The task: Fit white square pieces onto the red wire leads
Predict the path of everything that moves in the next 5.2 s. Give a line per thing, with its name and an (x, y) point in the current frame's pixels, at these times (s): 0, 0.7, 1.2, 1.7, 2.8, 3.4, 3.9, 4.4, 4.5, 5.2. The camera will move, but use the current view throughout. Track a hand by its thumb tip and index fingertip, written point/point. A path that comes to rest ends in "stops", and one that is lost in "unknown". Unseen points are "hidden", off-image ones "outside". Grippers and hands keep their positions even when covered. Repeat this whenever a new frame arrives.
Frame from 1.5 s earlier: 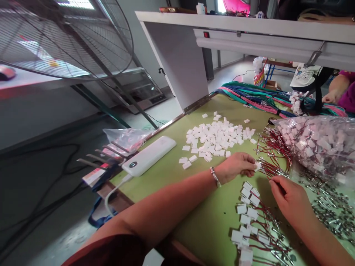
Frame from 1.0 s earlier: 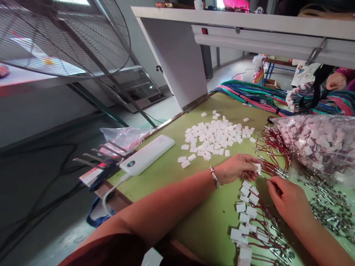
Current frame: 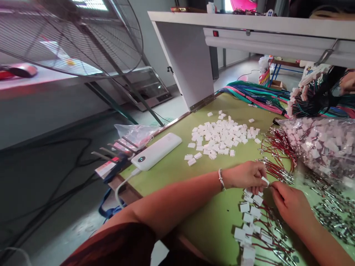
white square connector: (265, 181) (258, 196) hidden hidden hidden hidden hidden hidden hidden hidden
red wire lead: (272, 188) (265, 203) hidden hidden hidden hidden hidden hidden hidden hidden
white square connector: hidden hidden (225, 172) (235, 172) (262, 170) (263, 175) stops
left hand: (271, 187)/(265, 181) (205, 151)/(195, 149) (228, 147)/(225, 141) (238, 175)/(239, 178) (264, 170)/(264, 168) (263, 178)/(266, 176) (263, 176)/(266, 176) (265, 175)/(266, 174) (266, 175)/(267, 175) (266, 177)/(265, 178)
right hand: (274, 189)/(272, 194) (263, 203)/(269, 217) (278, 176)/(278, 175) (275, 178)/(275, 178) (272, 182)/(270, 188) (270, 187)/(276, 198) (270, 186)/(273, 196) (272, 188)/(273, 198) (272, 188)/(273, 199) (272, 187)/(272, 196)

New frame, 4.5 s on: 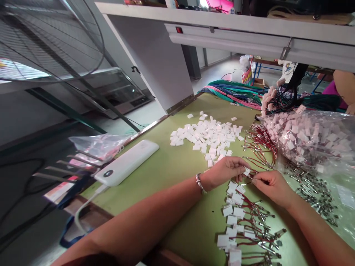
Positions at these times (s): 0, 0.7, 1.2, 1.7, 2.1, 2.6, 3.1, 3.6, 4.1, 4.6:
white square connector: (247, 171) (246, 174) (247, 176) (248, 176) (246, 183) (242, 195) hidden hidden hidden hidden
red wire lead: (254, 179) (254, 179) (252, 177) (253, 178) (254, 184) (255, 195) hidden hidden hidden hidden
white square connector: hidden hidden hidden hidden hidden hidden hidden hidden (242, 172) (245, 179)
left hand: (247, 170)/(249, 170) (248, 173)/(247, 174) (248, 177)/(248, 176) (249, 173)/(249, 175) (246, 186)/(250, 185) (236, 196)/(240, 200) (254, 221)/(249, 224) (223, 171)/(216, 165) (244, 177)/(247, 172) (247, 182)/(252, 178)
right hand: (254, 182)/(257, 192) (254, 182)/(255, 190) (252, 180)/(253, 185) (251, 181)/(253, 187) (255, 180)/(251, 184) (270, 170)/(263, 171) (259, 175)/(262, 177) (256, 178)/(258, 180) (257, 179)/(255, 182) (256, 181)/(255, 187)

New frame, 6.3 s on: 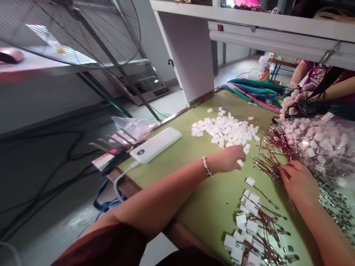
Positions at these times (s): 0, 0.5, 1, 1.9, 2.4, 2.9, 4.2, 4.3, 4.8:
white square connector: (240, 163) (244, 155) (254, 161) (261, 175) (262, 178) (251, 180) stops
red wire lead: hidden hidden (273, 170) (268, 187) (269, 183) (263, 193) stops
white square connector: hidden hidden hidden hidden hidden hidden (256, 165) (256, 167) (259, 173)
left hand: (241, 169)/(243, 163) (246, 158)/(246, 157) (255, 163)/(257, 159) (261, 179)/(264, 179) (266, 180)/(265, 180) (241, 155)/(241, 155) (257, 166)/(261, 165) (258, 167)/(261, 166) (261, 174)/(263, 173)
right hand: (281, 167)/(281, 170) (278, 168)/(278, 168) (276, 172)/(273, 173) (267, 186)/(274, 199) (266, 182)/(269, 194) (267, 178)/(265, 182) (269, 179)/(270, 190) (269, 179)/(269, 190) (267, 180)/(269, 193)

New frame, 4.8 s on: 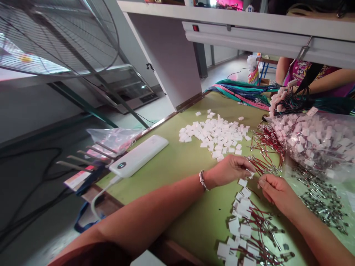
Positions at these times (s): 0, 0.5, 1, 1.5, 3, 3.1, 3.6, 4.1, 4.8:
white square connector: (251, 174) (254, 179) (239, 183) (239, 183) (239, 183) hidden hidden hidden hidden
red wire lead: (259, 181) (259, 179) (253, 198) (253, 198) hidden hidden hidden hidden hidden
white square connector: hidden hidden (241, 154) (242, 155) (252, 172) (254, 174) (249, 178) (249, 178) hidden
red wire lead: hidden hidden hidden (262, 172) (260, 177) (260, 178) (259, 187) hidden hidden
white square connector: hidden hidden hidden hidden (242, 152) (242, 152) hidden hidden (246, 163)
left hand: (253, 175)/(255, 174) (256, 178)/(256, 178) (239, 156)/(240, 155) (241, 158)/(242, 158) (251, 172)/(251, 170) (252, 174)/(252, 172) (251, 165)/(250, 155) (237, 156)/(247, 155) (246, 161)/(249, 158)
right hand: (259, 181)/(263, 193) (260, 182)/(260, 190) (260, 180)/(258, 186) (267, 173)/(267, 176) (262, 181)/(259, 185) (262, 181)/(258, 185) (256, 187)/(255, 195) (262, 174)/(262, 178) (261, 179)/(261, 184)

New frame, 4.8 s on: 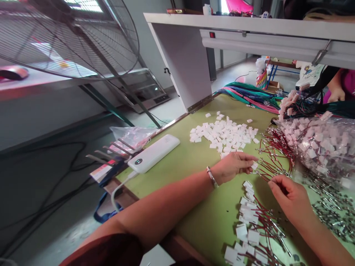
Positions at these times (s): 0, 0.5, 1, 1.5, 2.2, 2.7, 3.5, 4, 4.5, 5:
white square connector: (255, 166) (257, 170) (262, 178) (264, 179) (264, 178) (262, 182) (248, 185) hidden hidden hidden
red wire lead: (268, 180) (269, 181) (267, 183) (269, 185) (269, 184) (269, 189) hidden hidden hidden hidden
white square connector: hidden hidden hidden hidden hidden hidden (245, 153) (255, 170) (257, 177) (260, 185)
red wire lead: hidden hidden hidden hidden hidden hidden (269, 179) (267, 184) (267, 183) (267, 188)
left hand: (255, 164)/(258, 161) (258, 171)/(260, 169) (263, 178)/(264, 178) (263, 178)/(264, 178) (265, 178)/(263, 177) (261, 175)/(263, 171) (244, 156)/(247, 155) (257, 168)/(259, 167) (263, 178)/(258, 175) (268, 187)/(262, 183)
right hand: (270, 183)/(270, 189) (269, 184)/(270, 193) (266, 189)/(271, 202) (266, 187)/(268, 199) (268, 188)/(274, 203) (264, 191)/(267, 204) (269, 183)/(270, 188) (269, 187)/(268, 191) (270, 186)/(267, 190) (268, 188)/(265, 196)

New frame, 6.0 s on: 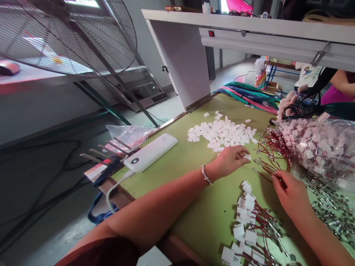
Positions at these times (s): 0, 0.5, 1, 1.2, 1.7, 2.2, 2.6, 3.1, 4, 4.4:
white square connector: (247, 157) (253, 166) (254, 171) (255, 173) (256, 180) (259, 189) (247, 182) (247, 182) hidden hidden
red wire lead: (266, 177) (266, 178) (265, 184) (267, 183) (266, 185) (266, 191) hidden hidden hidden hidden
white square connector: hidden hidden hidden hidden (227, 163) (227, 163) (229, 163) (248, 162) (255, 174) (258, 182)
red wire lead: hidden hidden hidden hidden hidden hidden (263, 176) (270, 173) (265, 183) (262, 188)
left hand: (249, 161)/(248, 156) (254, 171)/(257, 165) (256, 178)/(259, 172) (256, 182)/(260, 174) (258, 186)/(261, 182) (259, 193)/(263, 191) (226, 168)/(229, 163) (247, 166)/(249, 164) (259, 177)/(258, 175) (260, 184)/(258, 183)
right hand: (273, 178)/(272, 178) (271, 183)/(268, 185) (266, 188)/(265, 196) (268, 189)/(268, 201) (267, 187)/(265, 193) (264, 191)/(263, 199) (264, 186)/(263, 188) (272, 180)/(271, 183) (265, 186)/(265, 194) (261, 189)/(262, 196)

